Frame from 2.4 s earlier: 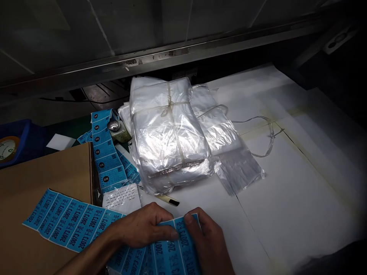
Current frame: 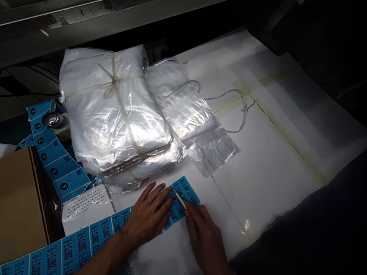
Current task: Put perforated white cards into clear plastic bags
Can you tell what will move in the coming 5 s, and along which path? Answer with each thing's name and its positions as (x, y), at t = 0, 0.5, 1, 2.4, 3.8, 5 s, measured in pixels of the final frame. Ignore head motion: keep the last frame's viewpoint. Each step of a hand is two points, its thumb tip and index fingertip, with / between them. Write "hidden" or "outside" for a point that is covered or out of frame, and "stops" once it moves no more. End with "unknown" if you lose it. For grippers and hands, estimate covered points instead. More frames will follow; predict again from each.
slim utility knife: (181, 201) (184, 205) (189, 215) (175, 236) (165, 208) (174, 232)
left hand: (168, 211)/(176, 197) (168, 211)/(176, 198) (168, 212)/(176, 197) (152, 217)/(161, 208) (154, 215)/(162, 204) (154, 214)/(162, 204)
right hand: (189, 216)/(184, 200) (192, 221)/(187, 203) (198, 232)/(191, 213) (178, 246)/(174, 231) (168, 221)/(166, 204) (178, 247)/(175, 230)

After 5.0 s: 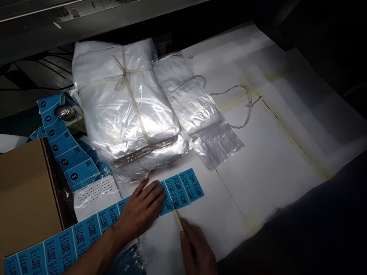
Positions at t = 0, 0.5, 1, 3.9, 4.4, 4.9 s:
wide strip of blue printed labels: (104, 222) (105, 222) (100, 227) hidden (88, 204) (88, 204)
slim utility knife: (179, 221) (182, 228) hidden hidden (95, 178) (95, 178)
stack of perforated white cards: hidden hidden outside outside hidden (366, 173)
left hand: (160, 204)/(168, 195) (160, 204)/(168, 195) (154, 210)/(165, 202) unknown
right hand: (183, 234)/(180, 219) (187, 245)/(185, 228) unknown

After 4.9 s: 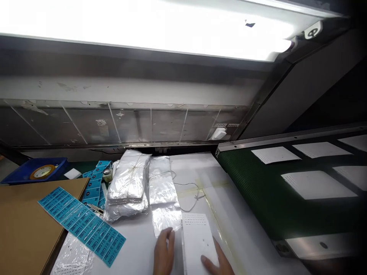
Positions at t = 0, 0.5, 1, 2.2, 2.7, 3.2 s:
stack of perforated white cards: (198, 243) (205, 244) (204, 242) (201, 241) (203, 245) (197, 242)
clear plastic bag: (166, 215) (166, 214) (166, 213) (165, 212) (168, 212) (170, 197)
left hand: (173, 233)/(174, 231) (175, 224)/(176, 227) (178, 222)/(179, 227) (177, 214)/(175, 220) (175, 210)/(173, 215) (158, 186)/(156, 188)
right hand: (204, 249)/(208, 238) (215, 253)/(213, 233) (210, 246)/(204, 238) (208, 237)/(200, 231) (209, 244)/(202, 238) (201, 239)/(194, 232)

